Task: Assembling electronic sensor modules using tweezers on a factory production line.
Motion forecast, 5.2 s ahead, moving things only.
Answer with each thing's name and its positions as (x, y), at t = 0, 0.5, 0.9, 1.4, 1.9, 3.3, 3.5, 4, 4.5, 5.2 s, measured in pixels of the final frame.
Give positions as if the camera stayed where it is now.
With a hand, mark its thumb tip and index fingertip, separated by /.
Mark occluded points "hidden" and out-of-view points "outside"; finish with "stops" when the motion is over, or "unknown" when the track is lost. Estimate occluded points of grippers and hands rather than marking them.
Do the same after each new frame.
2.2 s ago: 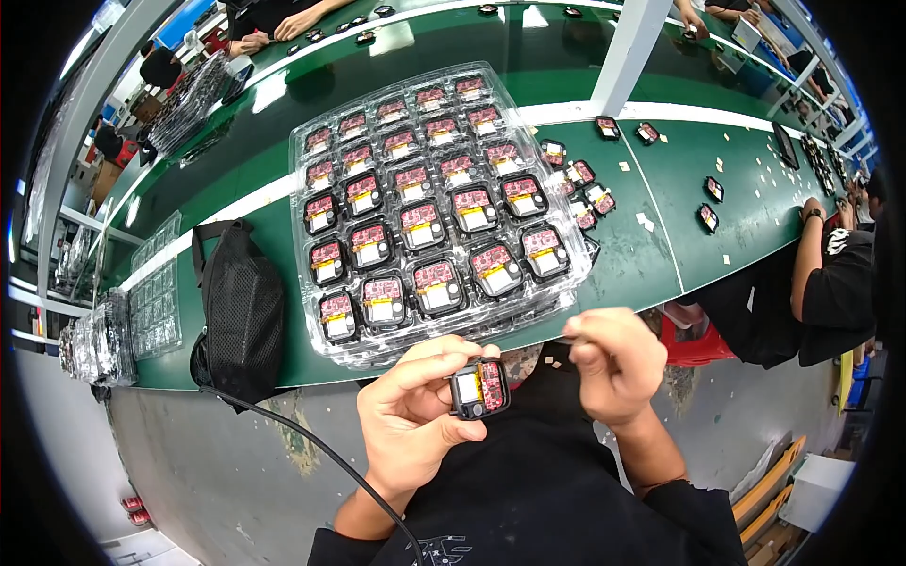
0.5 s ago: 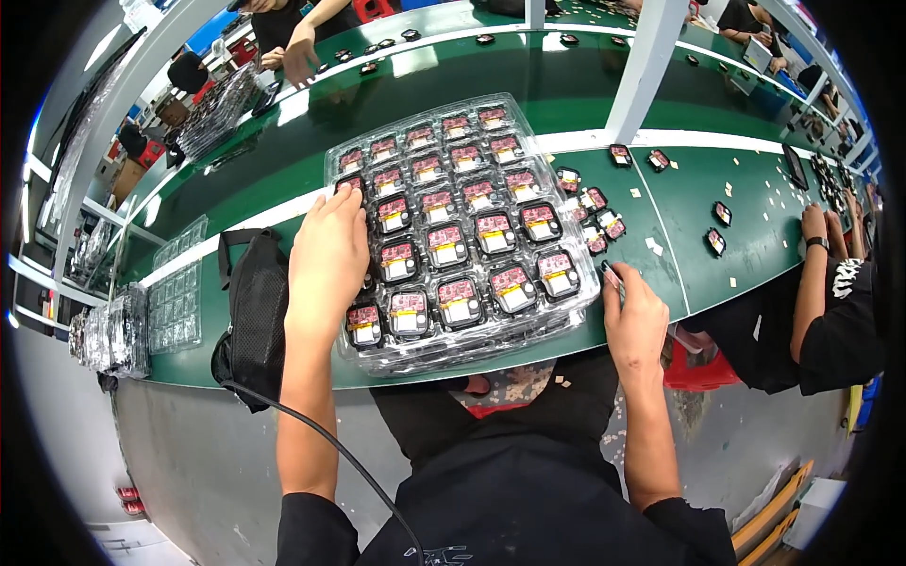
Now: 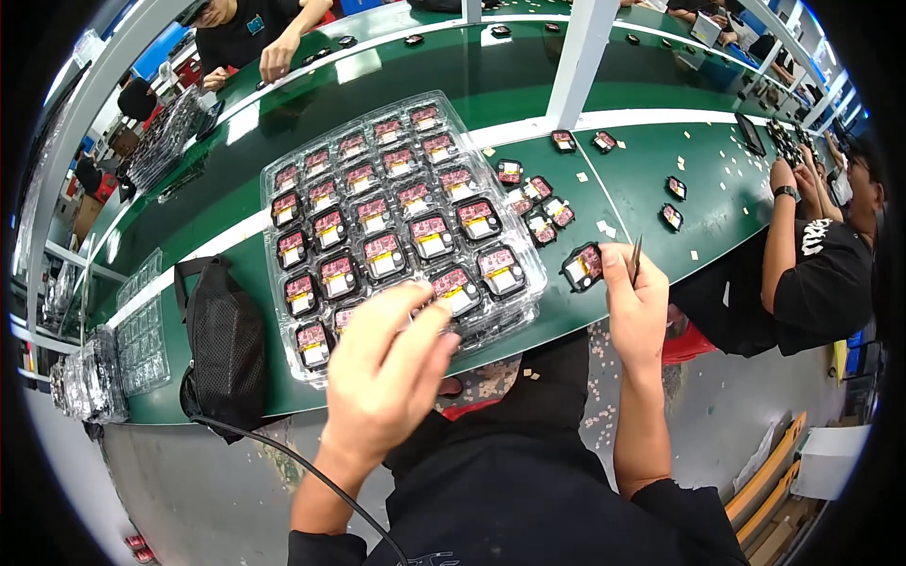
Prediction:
black sensor module with red circuit board: (583, 265) (485, 376) (443, 374) (460, 380) (462, 384) (297, 198) (314, 196) (324, 187) stops
black sensor module with red circuit board: hidden hidden hidden hidden hidden hidden (525, 237) (525, 237) (547, 275) (583, 293)
metal tweezers: (636, 262) (540, 341) (474, 355) (478, 362) (482, 367) (538, 272) (540, 276) (545, 289) (549, 302) (603, 342)
left hand: (442, 338)/(440, 305) (510, 404)/(465, 358) (445, 412)/(423, 342) (464, 415)/(445, 343) (467, 420)/(448, 347) (305, 214)/(285, 180) (318, 203)/(303, 187) (317, 203)/(316, 191) (320, 200)/(320, 186) (339, 225)/(333, 187)
right hand: (608, 250)/(594, 258) (506, 352)/(481, 358) (496, 367)/(497, 341) (508, 376)/(493, 347) (499, 376)/(493, 352) (536, 276)/(540, 249) (534, 276)/(539, 250) (534, 283)/(538, 260) (549, 305)/(557, 293) (565, 325)/(593, 299)

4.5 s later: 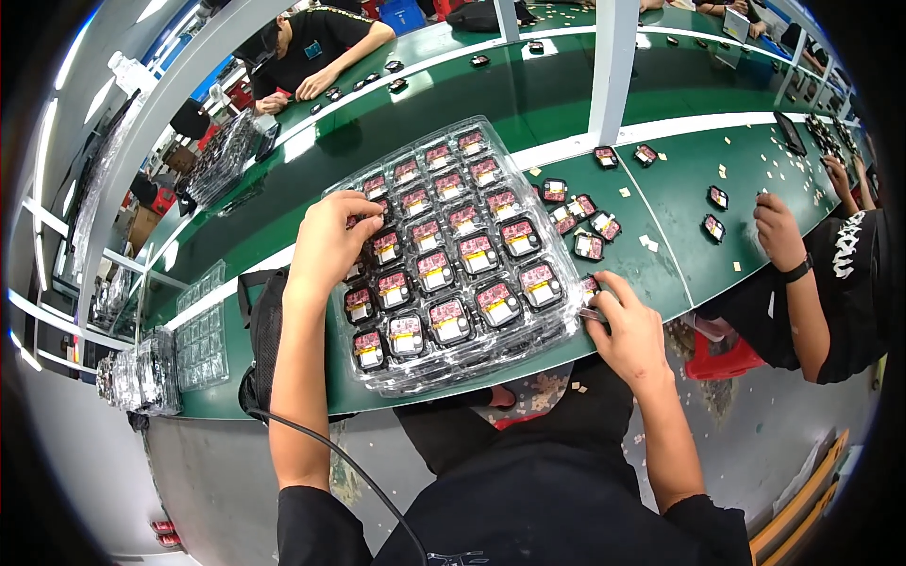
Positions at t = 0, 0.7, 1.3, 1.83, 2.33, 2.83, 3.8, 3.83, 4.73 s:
black sensor module with red circuit board: (589, 290) (615, 307) (509, 388) (514, 413) (473, 393) (480, 398) (470, 394) (464, 394) (426, 234)
metal tweezers: (593, 316) (638, 355) (570, 384) (556, 372) (507, 385) (508, 386) (506, 382) (512, 378) (613, 264)
left hand: (376, 221)/(376, 208) (393, 245)/(386, 211) (513, 415)/(529, 407) (532, 434)/(529, 386) (495, 437)/(463, 360) (495, 437)/(467, 366) (493, 434)/(456, 364) (488, 434)/(450, 364) (427, 242)/(425, 223)
right hand: (593, 319)/(601, 307) (603, 338)/(629, 312) (530, 407)/(540, 408) (530, 400)/(523, 390) (516, 396)/(524, 374) (521, 395)/(528, 382) (526, 387)/(527, 369) (527, 384)/(529, 365) (600, 267)/(604, 257)

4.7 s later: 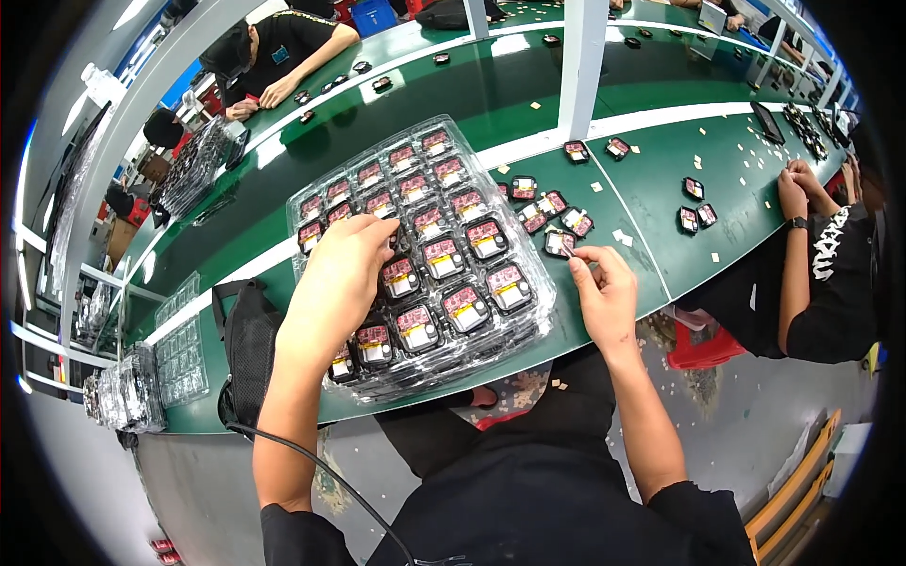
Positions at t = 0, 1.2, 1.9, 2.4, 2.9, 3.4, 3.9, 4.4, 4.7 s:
black sensor module with red circuit board: (559, 243) (564, 307) (473, 384) (478, 389) stops
metal tweezers: (587, 260) (601, 334) (507, 363) (504, 372) stops
left hand: (394, 247)/(391, 227) (499, 379)/(475, 319) (455, 411)/(464, 348) (460, 411)/(469, 350) (469, 417)/(465, 352) stops
right hand: (574, 264)/(578, 253) (553, 335)/(582, 304) (528, 372)/(531, 366) (528, 380)/(525, 369) stops

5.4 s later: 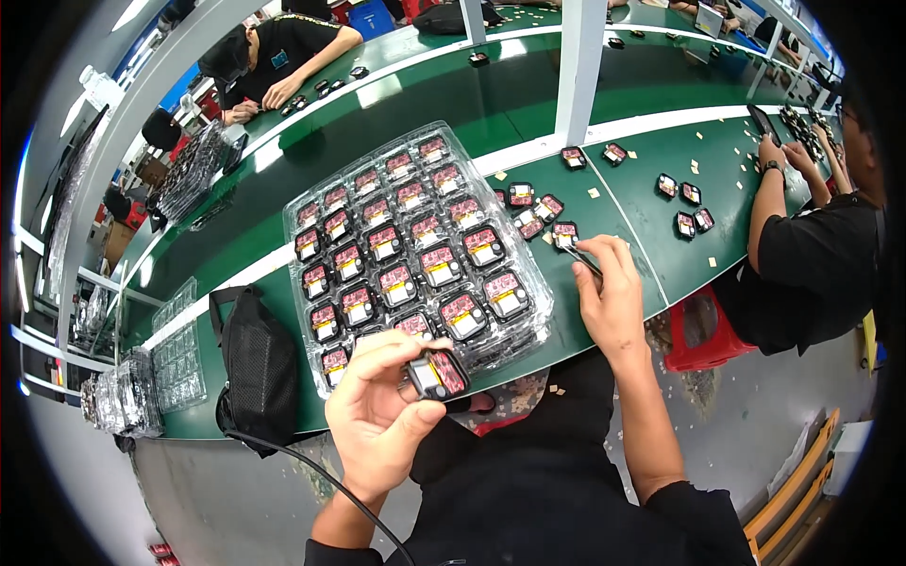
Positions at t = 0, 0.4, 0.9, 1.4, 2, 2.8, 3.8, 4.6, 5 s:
black sensor module with red circuit board: (437, 375) (420, 232) stops
black sensor module with red circuit board: (565, 235) (566, 248) (569, 259) (590, 269) (523, 370) (464, 400) (441, 395) (446, 394) (450, 390)
metal tweezers: (583, 259) (573, 267) (575, 272) (575, 310) (571, 396) hidden (480, 377) stops
left hand: (448, 414)/(411, 344) (437, 239)/(426, 220) (434, 249)/(430, 233) (448, 267)/(429, 228) (457, 322)/(463, 280) (499, 412)/(452, 388) (454, 428)/(423, 358) (454, 427)/(429, 357) (465, 422)/(432, 355)
right hand: (580, 264)/(583, 248) (567, 272)/(574, 255) (565, 275)/(578, 262) (577, 275)/(594, 266) (507, 404)/(542, 360) (493, 442)/(478, 391) (505, 381)/(502, 376) (502, 379)/(499, 370) (500, 372)/(500, 365)

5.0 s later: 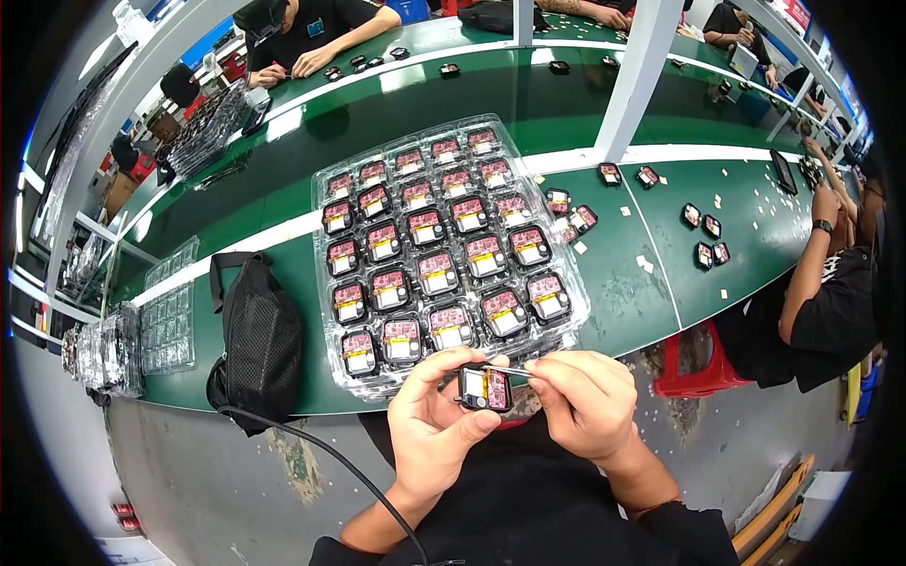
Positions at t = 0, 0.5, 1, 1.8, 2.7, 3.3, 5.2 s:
black sensor module with red circuit board: (484, 388) (488, 397) (443, 384) (423, 196) (404, 184) (413, 192) (413, 192)
black sensor module with red circuit board: (565, 229) (565, 229) (565, 229) (565, 229) (565, 229) (566, 246) (505, 425)
metal tweezers: (514, 371) (513, 379) (568, 342) (616, 265) (584, 260) (557, 249) (527, 415)
left hand: (498, 422)/(467, 350) (503, 430)/(473, 360) (469, 421)/(419, 357) (421, 199)/(421, 187) (415, 189)/(409, 177) (385, 196)/(389, 178) (514, 461)/(493, 400)
right hand: (531, 374)/(535, 367) (528, 381)/(534, 373) (560, 344)/(567, 331) (618, 272)/(617, 267) (593, 268)/(595, 259) (564, 262)/(566, 243) (539, 421)/(545, 411)

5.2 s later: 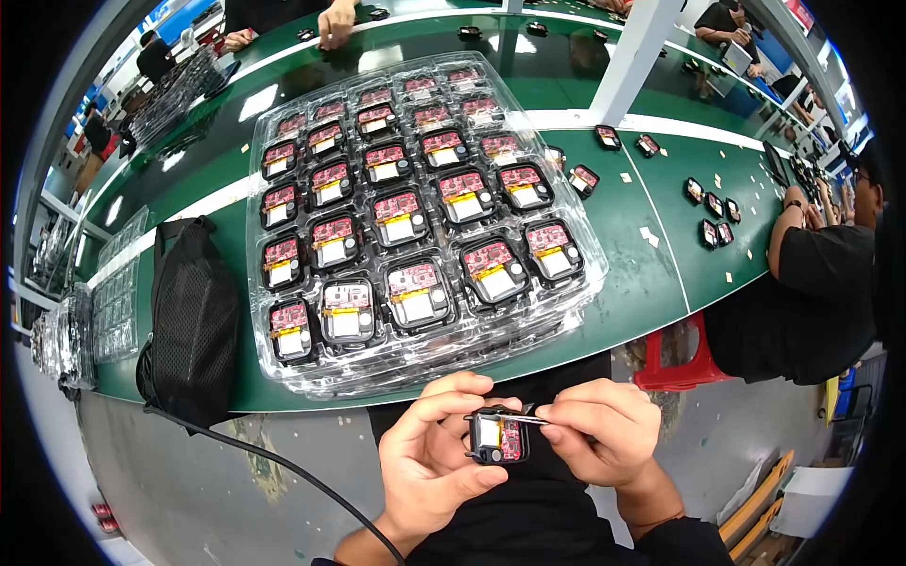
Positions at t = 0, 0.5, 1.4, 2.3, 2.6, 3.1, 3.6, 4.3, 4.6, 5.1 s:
black sensor module with red circuit board: (500, 437) (496, 437) (338, 370) (280, 130) (285, 127) (287, 128) (286, 125) stops
black sensor module with red circuit board: (583, 180) (583, 180) (583, 180) (583, 180) (583, 180) (581, 181) (601, 215) (595, 220) (596, 229) (573, 445)
metal tweezers: (521, 417) (522, 417) (630, 275) (604, 262) (593, 256) (568, 193) (584, 216) (605, 247) (594, 232) (595, 469)
left hand: (507, 482)/(477, 400) (508, 481)/(478, 400) (382, 417)/(280, 310) (286, 125)/(289, 112) (287, 129)/(289, 113) (284, 130)/(288, 120) (289, 133)/(295, 122) (311, 296)/(305, 254) (496, 486)/(512, 480) (548, 467)/(544, 389)
right hand: (536, 425)/(545, 412) (534, 424)/(544, 412) (627, 288)/(628, 280) (611, 271)/(614, 264) (603, 265)/(604, 260) (570, 208)/(580, 188) (592, 236)/(608, 220) (592, 246)/(618, 217) (583, 238)/(607, 220) (576, 463)/(584, 399)

